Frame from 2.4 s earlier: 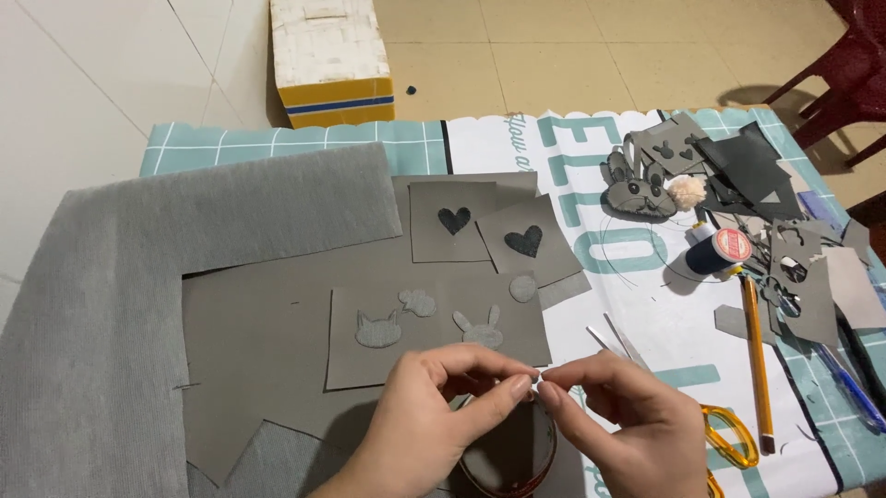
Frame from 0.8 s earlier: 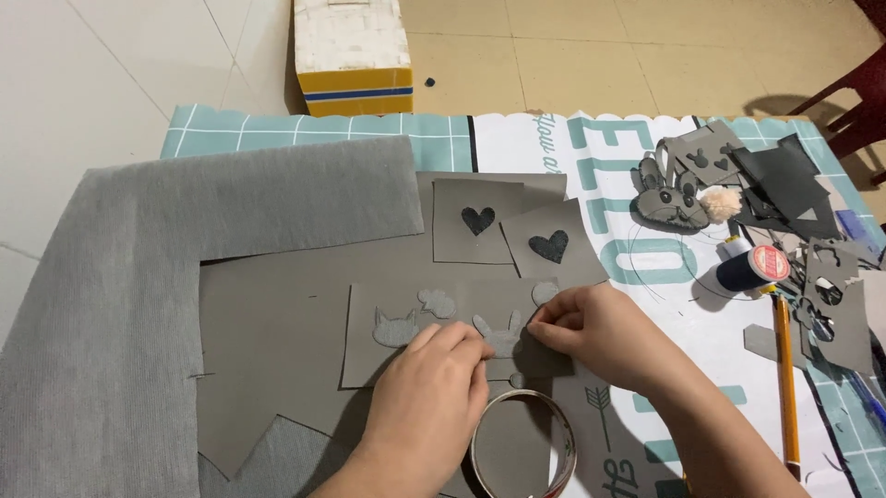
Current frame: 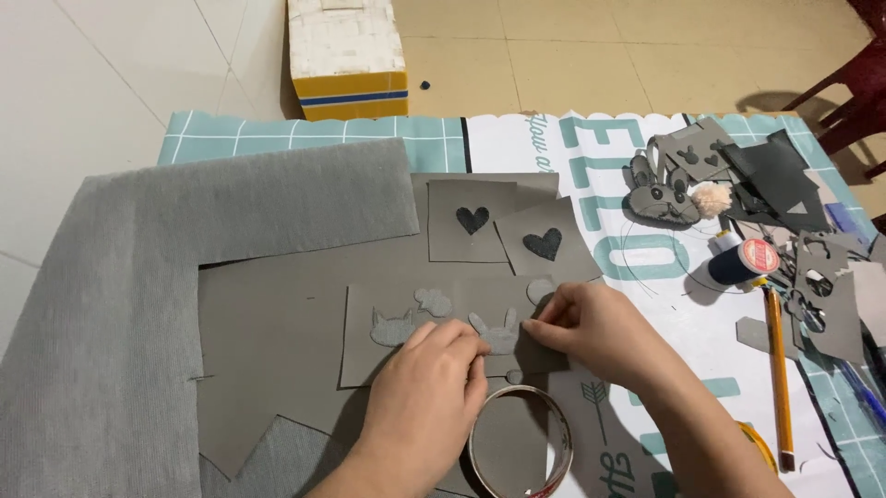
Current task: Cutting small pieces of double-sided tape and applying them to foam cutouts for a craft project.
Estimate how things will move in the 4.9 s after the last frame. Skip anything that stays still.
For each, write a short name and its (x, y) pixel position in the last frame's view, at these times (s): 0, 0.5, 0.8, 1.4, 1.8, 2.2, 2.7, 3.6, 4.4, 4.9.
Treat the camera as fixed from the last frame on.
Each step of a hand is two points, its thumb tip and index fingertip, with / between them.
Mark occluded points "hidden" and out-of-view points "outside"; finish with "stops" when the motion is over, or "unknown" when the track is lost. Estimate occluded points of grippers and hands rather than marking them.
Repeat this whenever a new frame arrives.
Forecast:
small gray foam circle: (514, 376) (514, 376) (512, 356) (573, 370) (562, 397) (549, 390) (547, 376) (539, 376) (544, 376) (548, 393)
tiny white tape backing scrap: hidden hidden hidden (577, 369) (564, 398) (550, 389) (548, 374) (542, 376) (583, 356) (815, 275)
left hand: (479, 361)/(486, 357) (480, 358)/(486, 357) (478, 359)/(486, 356) (525, 369)/(535, 368) (554, 392)/(556, 401) (545, 384)/(548, 396) (537, 384)/(542, 383) (534, 386)/(535, 389) (528, 381)/(535, 383) (538, 389)/(545, 391)
right hand: (526, 327)/(546, 339) (522, 323)/(548, 336) (521, 360)/(522, 352) (568, 375)/(580, 372) (572, 395)/(562, 405) (556, 396)/(558, 393) (551, 382)/(565, 367) (543, 386)/(550, 382) (595, 351)/(593, 360) (831, 277)/(834, 292)

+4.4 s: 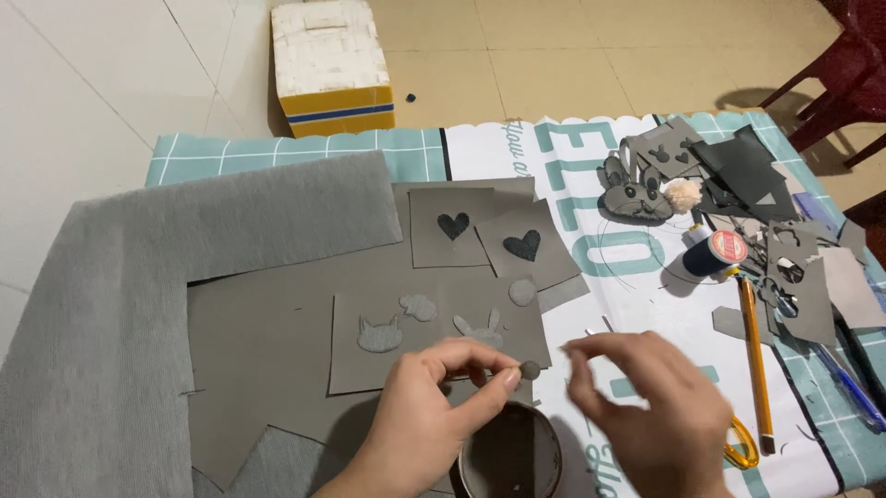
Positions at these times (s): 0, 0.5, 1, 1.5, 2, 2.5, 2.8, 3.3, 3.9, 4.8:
small gray foam circle: (530, 369) (539, 386) (578, 374) (549, 369) (521, 320) stops
tiny white tape backing scrap: (565, 347) (788, 261) hidden hidden hidden hidden hidden hidden hidden hidden
left hand: (514, 374)/(521, 376) (524, 383)/(532, 384) (531, 372)/(536, 367) (515, 368)/(527, 357) (477, 376)/(496, 350) (474, 378)/(494, 352) (474, 383)/(494, 352) stops
right hand: (576, 342)/(574, 350) (803, 262)/(808, 276) (581, 368)/(566, 380) (550, 366)/(553, 383) (529, 317)/(531, 336) (520, 310)/(525, 329) (519, 312)/(535, 329) (515, 305)/(558, 329) (518, 292)/(551, 314) (554, 277)/(555, 274)

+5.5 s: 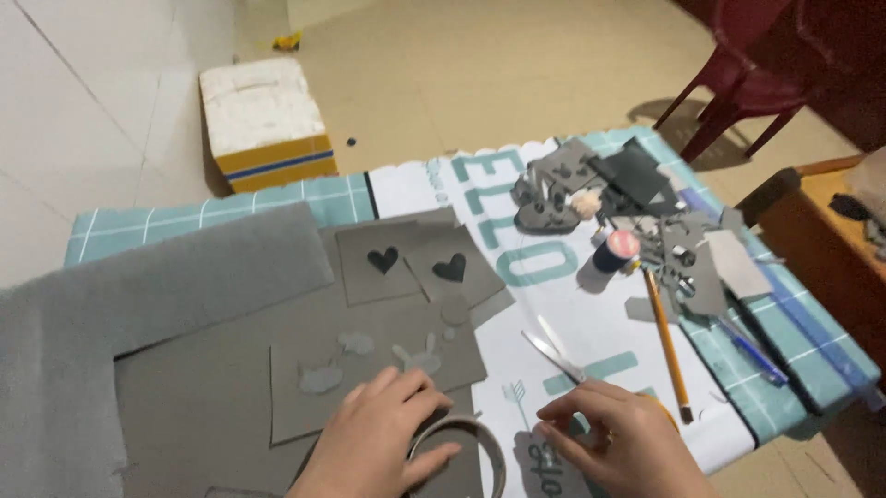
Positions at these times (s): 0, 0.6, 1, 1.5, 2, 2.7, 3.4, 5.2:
roll of double-sided tape: (457, 459) (466, 447) (476, 432) (441, 438) (457, 428) (439, 377) (432, 374) (391, 355)
left hand: (459, 444)/(453, 414) (456, 406)/(457, 407) (453, 399)/(462, 387) (435, 391)/(438, 394) (433, 409)/(449, 405) (472, 426)/(459, 436) (473, 427)/(461, 422) (423, 377)/(411, 348)
right hand: (544, 427)/(545, 424) (516, 450)/(498, 443) (527, 423)/(501, 428) (459, 488)/(442, 490) (493, 460)/(483, 452) (483, 412)/(489, 386) (488, 408)/(493, 399) unknown

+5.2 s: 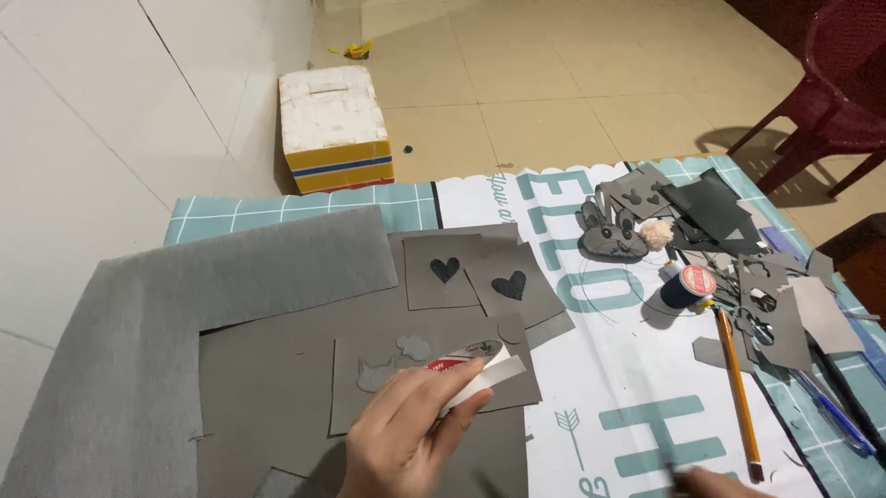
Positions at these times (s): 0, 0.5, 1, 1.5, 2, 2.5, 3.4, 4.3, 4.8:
roll of double-sided tape: (464, 371) (469, 390) (486, 409) (482, 480) (480, 488) (478, 497) stops
orange-handled scissors: hidden (557, 465) (587, 449) (611, 466) outside (607, 490) (640, 459) stops
cut strip of white tape: hidden (515, 383) (529, 393) (520, 445) (515, 469) (511, 420) (529, 430) (500, 399) (484, 382)
left hand: (483, 394)/(474, 365) (494, 413)/(481, 383) (504, 416)/(501, 398) (507, 434)/(507, 438) (526, 442)/(518, 448) (500, 402)/(513, 412) (521, 433)/(527, 417) (488, 427)/(501, 417) (482, 400)/(495, 385)

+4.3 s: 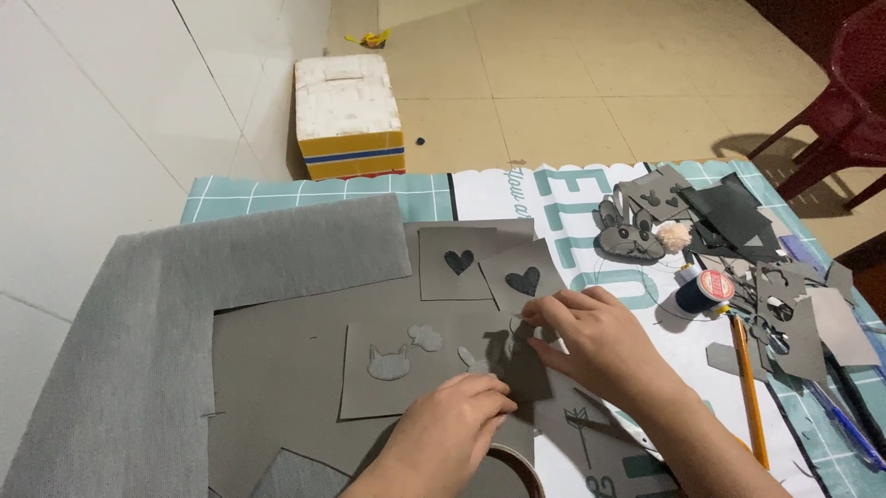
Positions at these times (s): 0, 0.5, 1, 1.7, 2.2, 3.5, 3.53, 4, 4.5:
larger gray foam circle: (523, 326) (529, 316) (490, 376) (506, 375) (506, 375) (493, 366) (489, 362) (508, 373) (498, 407)
cut strip of white tape: (516, 387) (501, 370) (491, 372) (509, 374) (509, 374) (493, 367) (490, 363) (503, 371) (496, 409)
left hand: (500, 416)/(513, 407) (499, 386)/(511, 374) (488, 368)/(490, 367) (496, 374)/(505, 371) (495, 373)/(504, 371) (486, 361)/(488, 362) (484, 358)/(487, 359) (496, 368)/(500, 376) (507, 380)/(508, 389)
right hand: (536, 335)/(533, 318) (541, 319)/(539, 313) (507, 410)/(510, 402) (521, 378)/(522, 392) (520, 377)/(525, 390) (529, 364)/(503, 376) (529, 364)/(502, 372) (499, 388)/(494, 396) (508, 407)/(497, 427)

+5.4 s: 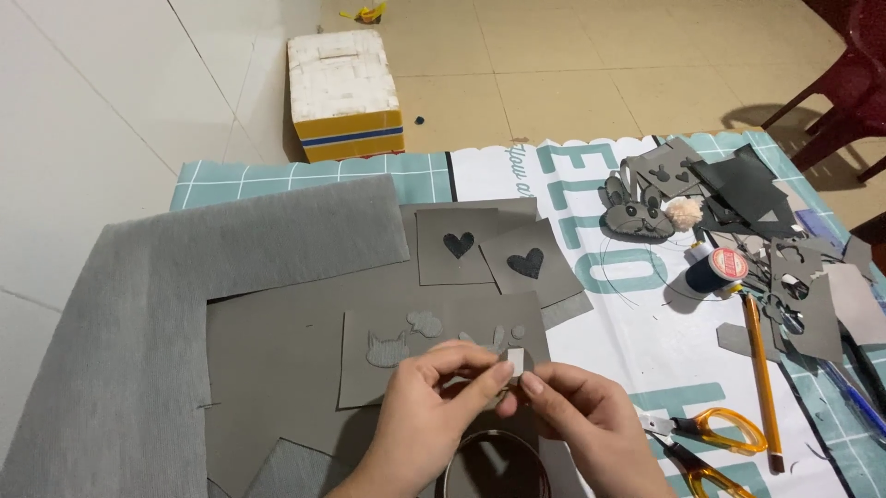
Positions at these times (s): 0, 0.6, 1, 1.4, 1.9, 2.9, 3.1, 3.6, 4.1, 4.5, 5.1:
larger gray foam circle: (516, 367) (525, 362) (520, 366) (518, 372) (525, 377) (524, 364) (524, 360) (529, 358) (533, 376) (531, 332) (533, 308)
cut strip of white tape: (515, 362) (526, 357) (521, 362) (516, 368) (525, 374) (808, 283) (850, 269) (847, 268) hidden hidden hidden
left hand: (513, 370)/(519, 377) (513, 379)/(523, 374) (512, 379)/(515, 382) (515, 388)/(512, 388) (520, 387)/(519, 393) (505, 375)/(508, 383) (505, 375)/(512, 378) (514, 368)/(517, 373) (517, 375)/(515, 393) (499, 374)/(508, 363) (497, 399)/(506, 370)
right hand: (527, 381)/(511, 398) (532, 374)/(532, 359) (526, 382)/(527, 374) (529, 391)/(525, 380) (539, 382)/(537, 384) (638, 338)/(637, 323) (820, 287)/(816, 296) (836, 271)/(834, 297) (558, 381)/(552, 379) (544, 323)/(543, 329) (538, 299)/(539, 305)

